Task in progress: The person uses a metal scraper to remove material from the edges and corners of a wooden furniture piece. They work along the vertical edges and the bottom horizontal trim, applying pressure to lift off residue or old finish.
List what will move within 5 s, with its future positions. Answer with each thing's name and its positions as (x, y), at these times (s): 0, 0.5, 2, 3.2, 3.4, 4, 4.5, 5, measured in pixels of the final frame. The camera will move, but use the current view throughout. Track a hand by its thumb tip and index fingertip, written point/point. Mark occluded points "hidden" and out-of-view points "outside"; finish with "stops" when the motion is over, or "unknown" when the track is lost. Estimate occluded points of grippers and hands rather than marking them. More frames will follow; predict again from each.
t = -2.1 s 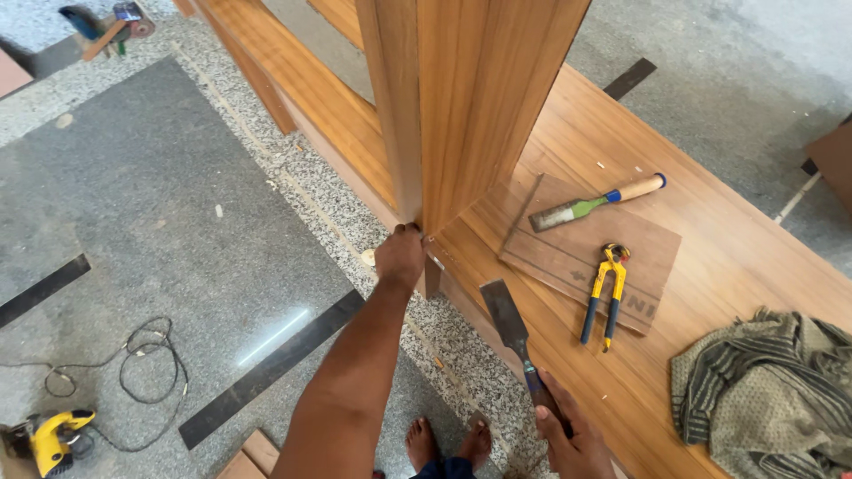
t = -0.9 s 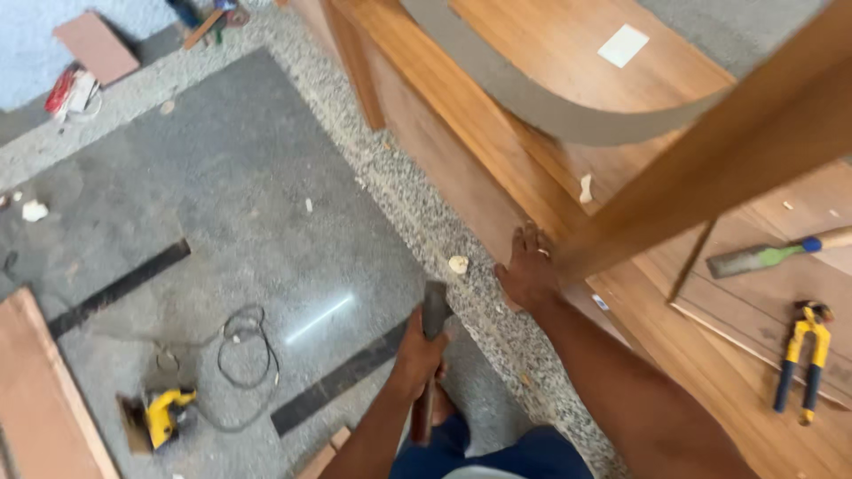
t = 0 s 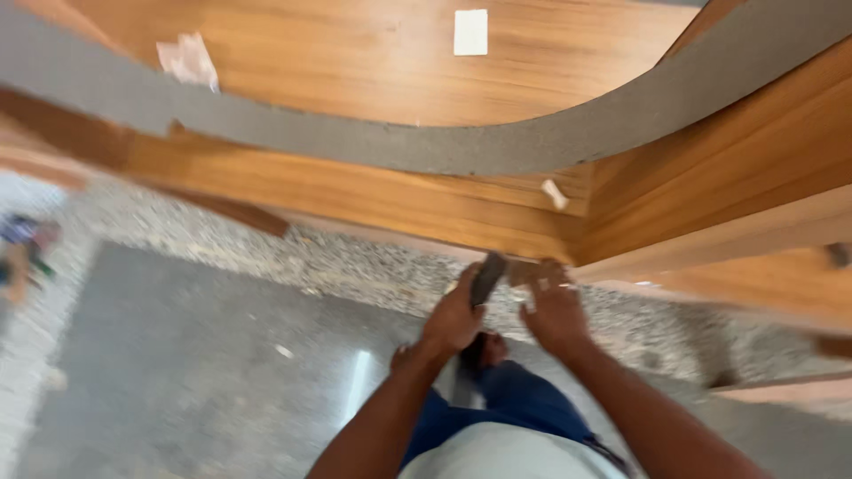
wide metal chisel scraper with dark handle: (477, 298) (447, 287) (468, 270) (476, 271) (469, 266) (469, 269) (471, 266) (466, 274)
left hand: (479, 306)/(467, 259) (438, 299)/(463, 269) (450, 288)/(482, 271) (449, 287)/(484, 270) (445, 286)/(481, 268) (450, 284)/(486, 270) (443, 284)/(480, 272) (442, 293)/(487, 274)
right hand: (518, 305)/(525, 266) (491, 311)/(522, 274) (500, 266)/(488, 276) stops

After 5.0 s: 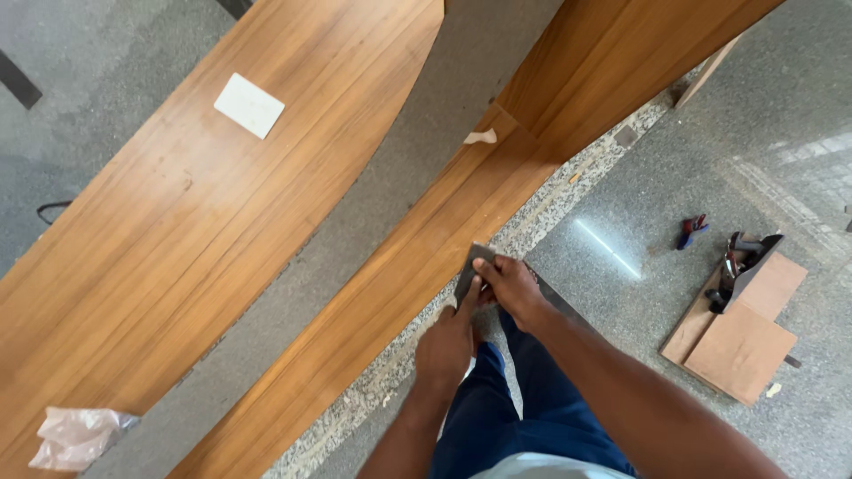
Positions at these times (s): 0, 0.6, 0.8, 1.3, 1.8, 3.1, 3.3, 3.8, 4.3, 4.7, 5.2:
wide metal chisel scraper with dark handle: (463, 289) (472, 280) (469, 281) (477, 273) (478, 278) (479, 262) (480, 270) (493, 254) (495, 252) (501, 242) (502, 247)
left hand: (470, 325)/(478, 271) (472, 321)/(483, 272) (473, 323)/(482, 272) (476, 309)/(487, 265) (488, 306)/(492, 263) (484, 296)/(491, 253) (484, 295)/(493, 251) (499, 285)/(503, 242) (503, 282)/(504, 243) (525, 276)/(514, 232) (512, 274)/(515, 231)
right hand: (479, 253)/(474, 266) (486, 254)/(480, 271) (485, 256)/(481, 273) (490, 250)/(487, 266) (495, 247)/(490, 263) (494, 238)/(491, 254) (496, 237)/(490, 253) (506, 227)/(501, 243) (507, 224)/(503, 242) (518, 213)/(512, 228) (518, 217)/(511, 232)

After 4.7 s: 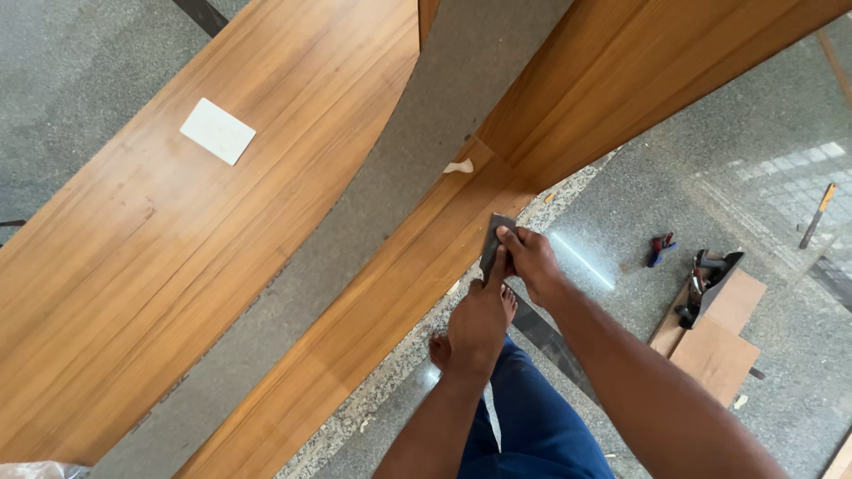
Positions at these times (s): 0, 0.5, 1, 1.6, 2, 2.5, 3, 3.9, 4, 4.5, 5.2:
wide metal chisel scraper with dark handle: (487, 262) (488, 267) (481, 273) (481, 277) (488, 267) (488, 262) (494, 263) (498, 247) stops
left hand: (511, 297)/(500, 253) (497, 295)/(501, 252) (490, 303)/(496, 259) (494, 300)/(495, 257) (506, 298)/(497, 256) (505, 299)/(501, 252) (499, 292)/(507, 244) (500, 280)/(511, 234) stops
right hand: (503, 233)/(497, 247) (503, 237)/(496, 251) (498, 243)/(491, 254) (500, 240)/(494, 257) (503, 237)/(495, 248) (505, 231)/(498, 244) (509, 225)/(502, 237) (517, 216)/(508, 228) stops

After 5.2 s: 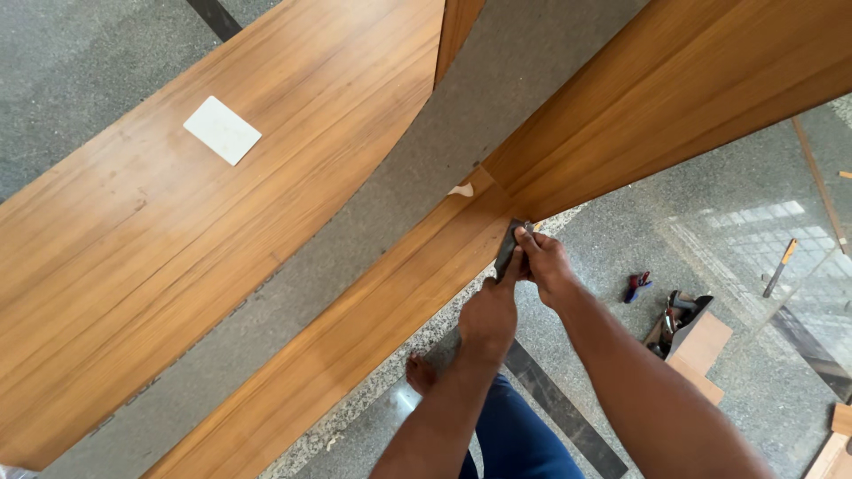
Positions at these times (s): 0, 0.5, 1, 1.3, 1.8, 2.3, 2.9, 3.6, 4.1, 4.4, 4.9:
wide metal chisel scraper with dark handle: (503, 263) (499, 266) (483, 290) (472, 289) (473, 297) (468, 301) (467, 295) (468, 291) (491, 270) (494, 273) (499, 257)
left hand: (508, 291)/(518, 250) (505, 289)/(502, 244) (493, 313)/(490, 273) (479, 320)/(479, 280) (473, 328)/(487, 288) (464, 328)/(484, 291) (463, 321)/(486, 285) (469, 320)/(485, 279) (498, 309)/(506, 264) (502, 304)/(512, 260) (498, 303)/(516, 244)
right hand: (521, 230)/(515, 245) (528, 232)/(527, 250) (537, 236)/(529, 242) (509, 249)/(506, 253) (501, 282)/(490, 290) (488, 279)/(481, 296) (488, 275)/(483, 291) (489, 271)/(484, 286) (512, 256)/(503, 272) (516, 251)/(511, 268) (520, 237)/(513, 255)

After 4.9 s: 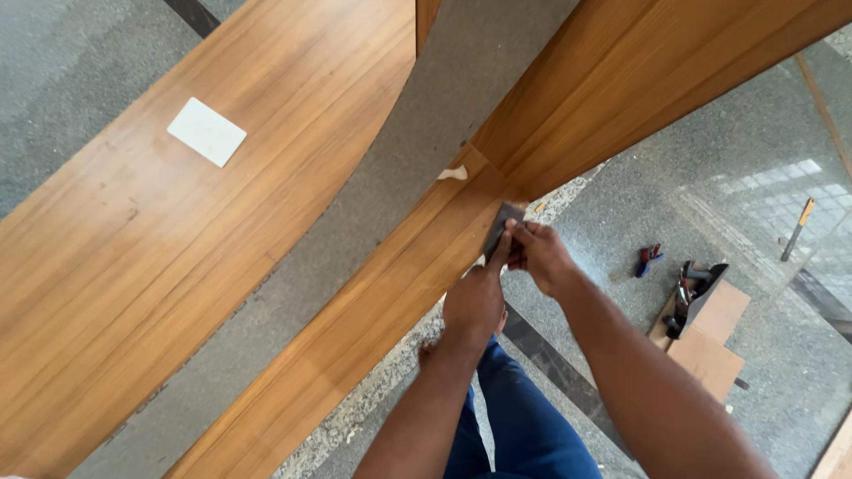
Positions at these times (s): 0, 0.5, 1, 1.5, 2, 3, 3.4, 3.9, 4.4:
wide metal chisel scraper with dark handle: (491, 245) (500, 238) (498, 236) (484, 259) (491, 251) (472, 280) (466, 307) (462, 329) (392, 444)
left hand: (492, 293)/(507, 231) (499, 264)/(520, 217) (503, 254)/(523, 218) (494, 279)/(493, 240) (494, 271)/(495, 233) (482, 301)/(478, 259) (473, 330)/(469, 288) (467, 355)/(463, 312) (399, 460)/(369, 419)
right hand: (512, 223)/(506, 242) (521, 215)/(514, 233) (521, 212)/(514, 232) (515, 206)/(510, 232) (515, 192)/(519, 222) (506, 228)/(509, 227) (504, 230)/(499, 232) (505, 235)/(514, 228) (449, 368)/(448, 313)

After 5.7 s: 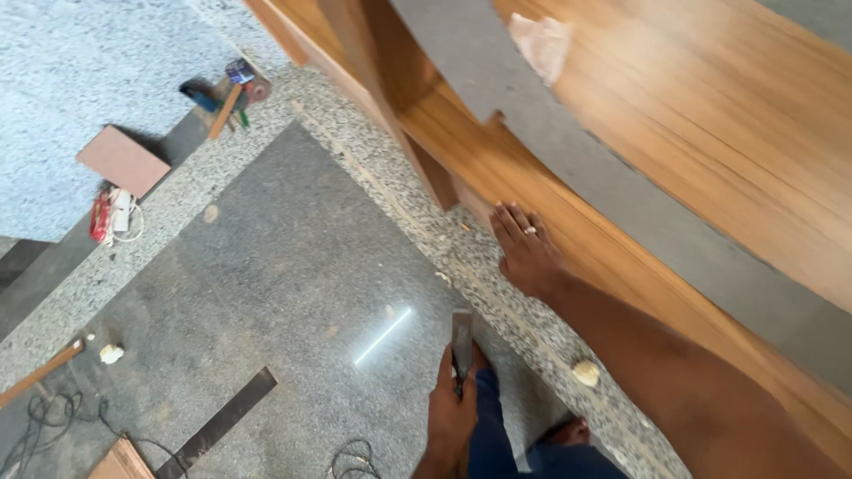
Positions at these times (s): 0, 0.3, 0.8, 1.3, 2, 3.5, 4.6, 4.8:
wide metal chisel scraper with dark handle: (462, 363) (431, 356) (440, 289) (476, 255) (502, 250) (500, 256) (489, 242) (488, 244)
left hand: (469, 377)/(450, 346) (440, 364)/(416, 339) (449, 284)/(426, 274) (482, 253)/(461, 242) (515, 267)/(488, 242) (508, 270)/(487, 248) (496, 254)/(473, 231) (491, 251)/(470, 230)
right hand: (506, 260)/(498, 213) (472, 210)/(459, 168) (477, 222)/(460, 193) (493, 226)/(483, 195) (502, 253)/(495, 213) (498, 257)/(490, 216) (486, 246)/(478, 205) (485, 247)/(477, 205)

